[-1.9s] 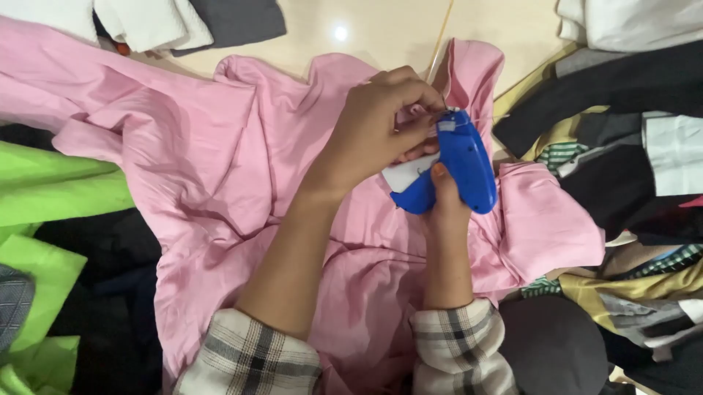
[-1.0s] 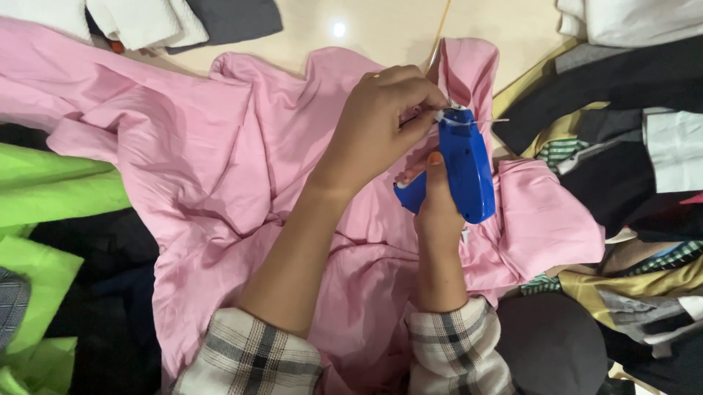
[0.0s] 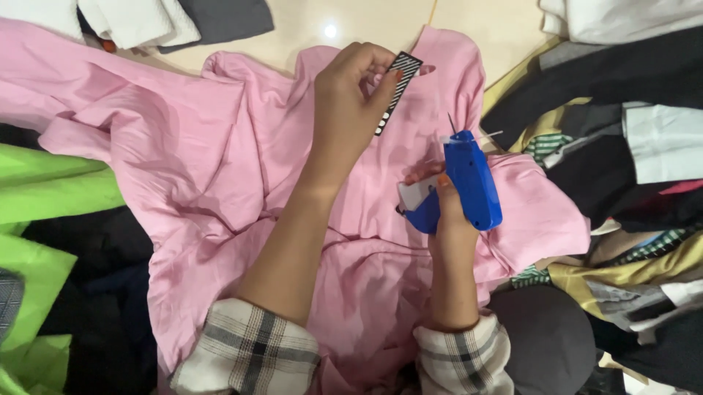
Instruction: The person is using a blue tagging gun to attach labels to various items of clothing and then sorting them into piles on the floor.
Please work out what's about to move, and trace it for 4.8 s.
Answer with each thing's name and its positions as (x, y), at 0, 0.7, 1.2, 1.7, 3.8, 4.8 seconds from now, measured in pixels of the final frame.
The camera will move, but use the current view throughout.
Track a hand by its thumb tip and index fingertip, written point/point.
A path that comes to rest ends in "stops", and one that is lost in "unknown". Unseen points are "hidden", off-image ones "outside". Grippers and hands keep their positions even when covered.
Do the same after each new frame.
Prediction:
blue tagging gun: (464, 182) (677, 357) (605, 375) (560, 362) stops
pink long-sleeved shirt: (280, 203) (386, 195) (386, 195) (386, 195) outside outside
black-and-white striped hang tag: (395, 90) (408, 75) (408, 75) (408, 75) hidden hidden
left hand: (395, 79)/(395, 71) (613, 278)/(651, 278) outside (608, 302)/(632, 303) unknown
right hand: (439, 181)/(440, 166) (629, 380)/outside (580, 379)/(612, 384) (670, 366)/outside unknown

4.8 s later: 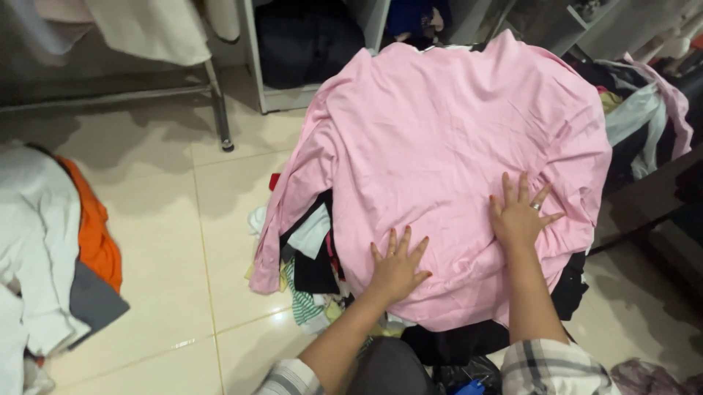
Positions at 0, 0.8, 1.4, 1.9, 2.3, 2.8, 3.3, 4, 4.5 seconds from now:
pink long-sleeved shirt: (456, 170) (417, 205) stops
white sweater with red label: (33, 241) (33, 241) outside outside (141, 284) (218, 356) (236, 337) (219, 323) (224, 332)
left hand: (427, 272)/(424, 240) (10, 353)/outside (52, 372)/(48, 369) (26, 348)/(25, 335) (171, 364)/(170, 344) outside (224, 371)/(208, 363) (170, 294)/(156, 285) (196, 291)/(192, 284)
right hand: (492, 198)/(503, 176) (111, 290)/(98, 262) (17, 358)/(49, 363) (179, 238)/(170, 239) (346, 235)/(342, 235) (324, 350)/(324, 342) (288, 342)/(276, 319) (232, 283)/(229, 264) (217, 286)/(226, 279)

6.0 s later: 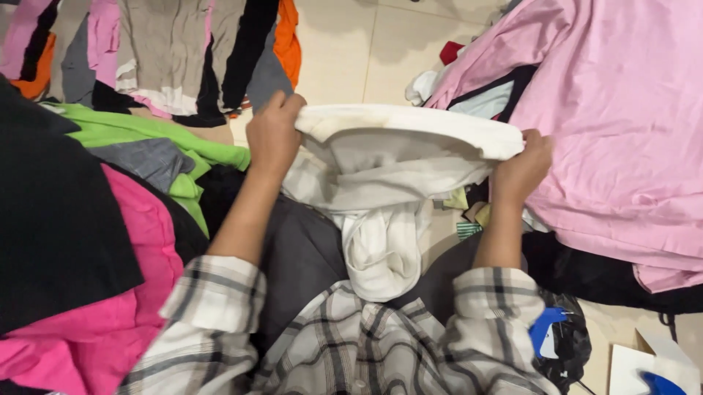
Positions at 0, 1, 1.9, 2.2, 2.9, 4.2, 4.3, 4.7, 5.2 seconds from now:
white sweater with red label: (384, 170) (348, 157) (347, 114) (352, 121) (364, 139) (381, 160) (375, 171) (364, 159) (363, 235)
left hand: (293, 115)/(300, 112) (228, 142)/(228, 122) (342, 183)/(339, 176) (345, 196)/(336, 162) (344, 183)/(346, 177) (347, 160)/(347, 151) (347, 164)/(341, 148) (341, 191)/(346, 187) (193, 272)/(220, 262)
right hand: (507, 141)/(512, 138) (445, 168)/(478, 152) (372, 195)/(376, 165) (412, 174)/(416, 159) (420, 217)/(426, 201) (487, 174)/(488, 163) (461, 190)/(470, 182) (431, 209)/(430, 198) (569, 347)/(556, 329)

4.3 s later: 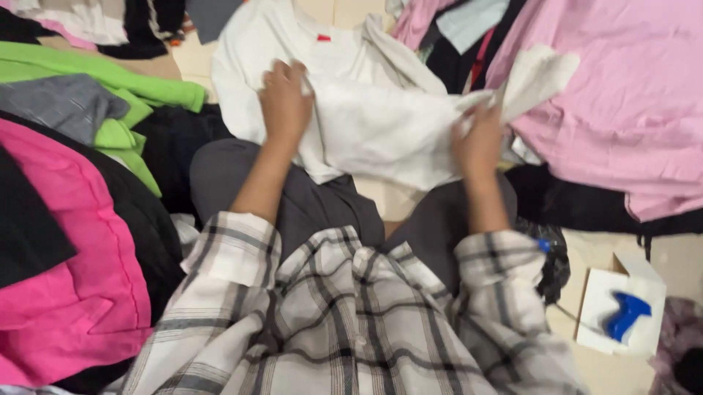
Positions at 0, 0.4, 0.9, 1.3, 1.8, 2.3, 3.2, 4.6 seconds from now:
blue tagging gun: (543, 246) (543, 246) (543, 246) (543, 246) (543, 246) (543, 246) (543, 246) (573, 335)
white sweater with red label: (351, 110) (338, 93) (340, 193) (323, 185) (334, 135) (333, 148) (390, 188) (390, 188)
left hand: (316, 100)/(307, 79) (312, 134)/(317, 128) (109, 274)/(149, 253) (241, 240)/(238, 212) (308, 121)/(311, 76) (303, 140)/(288, 109) (596, 280)/(603, 246) (535, 345)/(539, 328)
right hand: (452, 131)/(463, 120) (415, 150)/(414, 138) (562, 305)/(549, 287) (423, 215)/(414, 203) (372, 92)/(375, 67) (387, 117)/(393, 89) (651, 310)/(692, 302) (546, 331)/(559, 335)

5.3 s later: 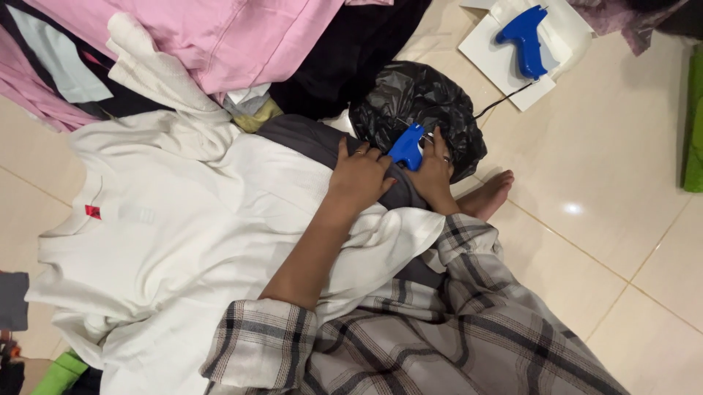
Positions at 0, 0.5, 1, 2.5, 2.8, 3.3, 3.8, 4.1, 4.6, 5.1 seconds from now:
blue tagging gun: (408, 146) (443, 145) (421, 91) (184, 171) (185, 173) (190, 170) (195, 173) (197, 171) (190, 173) (185, 178)
white sweater with red label: (214, 225) (214, 225) (214, 225) (214, 225) (214, 225) (214, 225) (196, 264) (200, 264) (178, 274) (177, 273)
black-and-white striped hang tag: hidden hidden (359, 75) (68, 244) (71, 246) (72, 252) (78, 254) (81, 253) (61, 265) (52, 268)
left hand: (390, 179)/(386, 160) (382, 145)/(386, 133) (316, 113)/(321, 98) (63, 251)/(51, 238) (66, 253)/(65, 241) (52, 260)/(42, 254) (69, 247)/(41, 244) (74, 241)/(48, 241) (51, 257)/outside (51, 254)/(1, 254)
right hand: (401, 167)/(424, 139) (422, 166)/(436, 147) (375, 129)/(382, 91) (47, 240)/(74, 244) (49, 248)/(82, 239) (72, 237)/(90, 247) (76, 238)/(93, 248) (78, 236)/(95, 245) (63, 250)/(73, 257) (56, 255)/(65, 260)

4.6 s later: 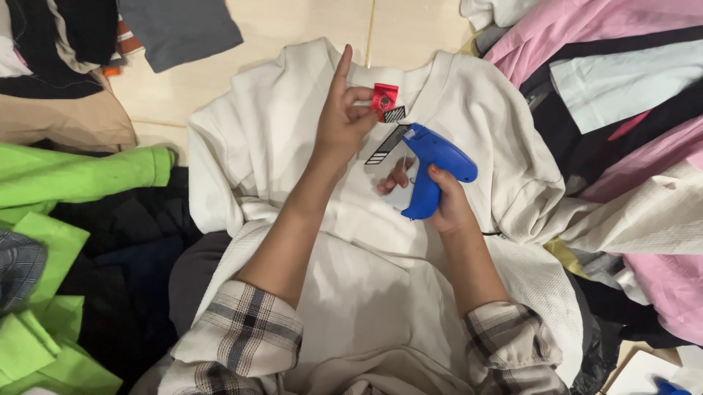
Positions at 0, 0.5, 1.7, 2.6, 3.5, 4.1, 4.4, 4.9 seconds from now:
blue tagging gun: (435, 162) (431, 159) (424, 155) (420, 154) (435, 169) (460, 173) (477, 185) outside
white sweater with red label: (373, 241) (372, 238) (372, 240) (371, 240) (372, 242) (394, 237) stops
black-and-white striped hang tag: (386, 146) (384, 141) (385, 140) (390, 144) (387, 139) (384, 127) (395, 134) (395, 134)
left hand: (377, 118)/(345, 51) (385, 120)/(368, 58) (386, 120)/(343, 43) (386, 130)/(373, 65) (382, 128)/(378, 82) (383, 107)/(386, 95) (390, 118)/(395, 107) (688, 319)/outside
right hand: (432, 167)/(407, 163) (427, 164)/(405, 160) (415, 152)/(404, 142) (405, 161)/(398, 153) (418, 171)/(407, 169) (442, 165)/(428, 180) (456, 206)/(464, 169) outside

